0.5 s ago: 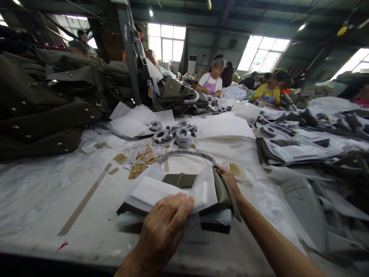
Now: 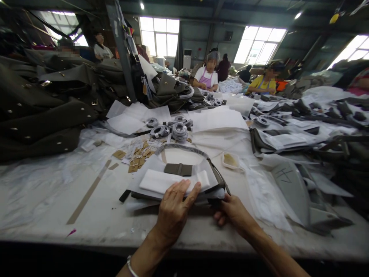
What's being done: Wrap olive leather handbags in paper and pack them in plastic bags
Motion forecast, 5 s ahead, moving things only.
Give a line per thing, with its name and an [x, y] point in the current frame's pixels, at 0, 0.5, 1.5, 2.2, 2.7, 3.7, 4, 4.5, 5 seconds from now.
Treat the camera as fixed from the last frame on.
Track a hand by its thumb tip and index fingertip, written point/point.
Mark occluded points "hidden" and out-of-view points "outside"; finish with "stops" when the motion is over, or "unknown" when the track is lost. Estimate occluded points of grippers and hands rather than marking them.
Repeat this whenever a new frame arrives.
olive handbag with white paper padding: [176, 179] [182, 181] stops
translucent white paper strip: [205, 178] [210, 187] [212, 191] [212, 198] [214, 200] [213, 186] [211, 188] [210, 189] [211, 191]
left hand: [186, 196]/[199, 185] [196, 206]/[208, 193] [200, 206]/[207, 195] [203, 211]/[211, 198] [204, 209]/[214, 197] [212, 215]/[217, 202] [207, 211]/[218, 200] stops
right hand: [210, 198]/[210, 202] [213, 217]/[213, 227] [218, 203]/[208, 194] [231, 246]/[222, 229] [223, 240]/[220, 244] [210, 200]/[208, 205] [208, 167]/[204, 158] [214, 174]/[210, 160] [222, 213]/[212, 198]

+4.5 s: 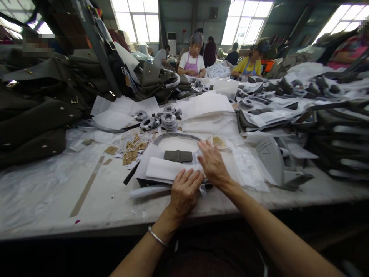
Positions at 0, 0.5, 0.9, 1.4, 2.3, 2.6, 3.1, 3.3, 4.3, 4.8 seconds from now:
translucent white paper strip: [199, 168] [199, 170] [200, 171] [203, 174] [201, 173] [198, 166] [198, 168] [198, 167] [201, 166] [202, 168]
left hand: [196, 185]/[205, 176] [198, 184]/[204, 177] [194, 186]/[203, 178] [201, 184]/[204, 180] [202, 185]/[200, 183] [201, 184]/[202, 177] [200, 183]/[204, 178] stops
right hand: [201, 155]/[198, 143] [210, 186]/[200, 175] [205, 186]/[201, 184] [216, 218]/[211, 222] [198, 168]/[199, 172] [198, 168]/[198, 171] [197, 173]/[201, 172] [197, 172]/[197, 172] [208, 159]/[209, 160] unknown

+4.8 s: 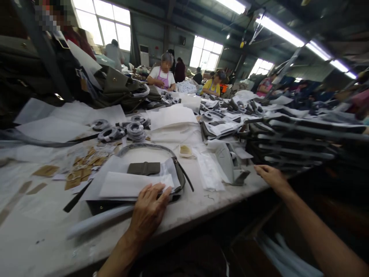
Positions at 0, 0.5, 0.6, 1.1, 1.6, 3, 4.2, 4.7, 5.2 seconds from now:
olive handbag with white paper padding: [138, 178] [138, 178] [138, 178] [138, 178] [138, 178] [138, 178] [150, 179] stops
left hand: [166, 196]/[172, 189] [166, 196]/[172, 189] [166, 196]/[172, 189] [166, 196]/[172, 189] [165, 198]/[172, 189] [166, 197]/[172, 188] [135, 206]/[138, 190] [129, 213]/[134, 192] [127, 208]/[133, 195]

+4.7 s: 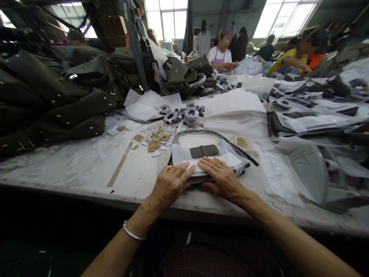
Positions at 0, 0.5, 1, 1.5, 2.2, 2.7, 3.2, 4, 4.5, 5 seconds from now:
olive handbag with white paper padding: [208, 161] [206, 158] [206, 159] [204, 157] [199, 163] stops
translucent white paper strip: hidden hidden hidden hidden hidden [279, 172] [278, 174] [179, 234] [181, 170] [178, 167]
left hand: [188, 183]/[195, 168] [187, 178]/[192, 170] [186, 182]/[192, 171] [180, 175]/[190, 164] [178, 183]/[183, 174] [179, 183]/[183, 173] [179, 184]/[183, 174] [177, 186]/[183, 177] [175, 185]/[181, 173] [174, 184]/[182, 174]
right hand: [205, 182]/[198, 164] [206, 173]/[196, 167] [204, 179]/[195, 167] [192, 171]/[189, 163] [243, 144]/[243, 139] [277, 153]/[276, 154] [289, 189]/[288, 191] [185, 218]/[182, 221] [179, 143]/[179, 144] [178, 139]/[175, 134]

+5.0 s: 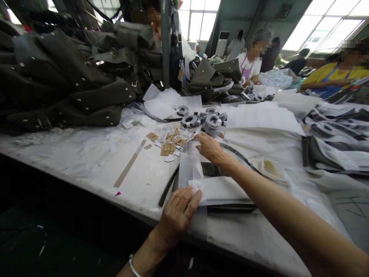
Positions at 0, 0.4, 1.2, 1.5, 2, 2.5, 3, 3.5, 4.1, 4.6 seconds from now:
olive handbag with white paper padding: [219, 185] [219, 185] [223, 170] [221, 168] [219, 155] [228, 173] [231, 180] [226, 179] stops
translucent white paper strip: [195, 181] [195, 180] [176, 169] [174, 167] [186, 160] [207, 186] [207, 193] [207, 185] [208, 183] [205, 183]
left hand: [190, 203]/[201, 193] [187, 200]/[201, 190] [168, 191]/[169, 176] [166, 190]/[164, 173] [181, 179]/[184, 163] [192, 191]/[208, 179] [192, 196]/[208, 186] [196, 196]/[208, 186] stops
right hand: [197, 147]/[194, 141] [193, 152]/[193, 151] unknown

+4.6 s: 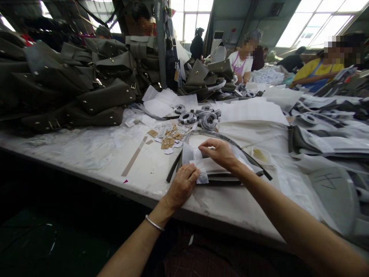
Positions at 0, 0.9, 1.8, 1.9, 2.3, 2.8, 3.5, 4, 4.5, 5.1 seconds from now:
left hand: [194, 177]/[202, 172] [195, 178]/[203, 170] [197, 179]/[204, 174] [196, 179]/[204, 174] [202, 189]/[199, 177] [201, 176]/[197, 177] [200, 179]/[199, 181] [199, 181]/[199, 182] [196, 175]/[196, 179] [206, 184]/[203, 170]
right hand: [200, 150]/[199, 150] [202, 194]/[198, 198] [211, 192]/[203, 195] [210, 184]/[203, 187] [201, 172]/[202, 176] [198, 171]/[198, 175] [210, 195]/[203, 199] [205, 197]/[203, 202] [197, 165]/[197, 168] [200, 164]/[198, 164]

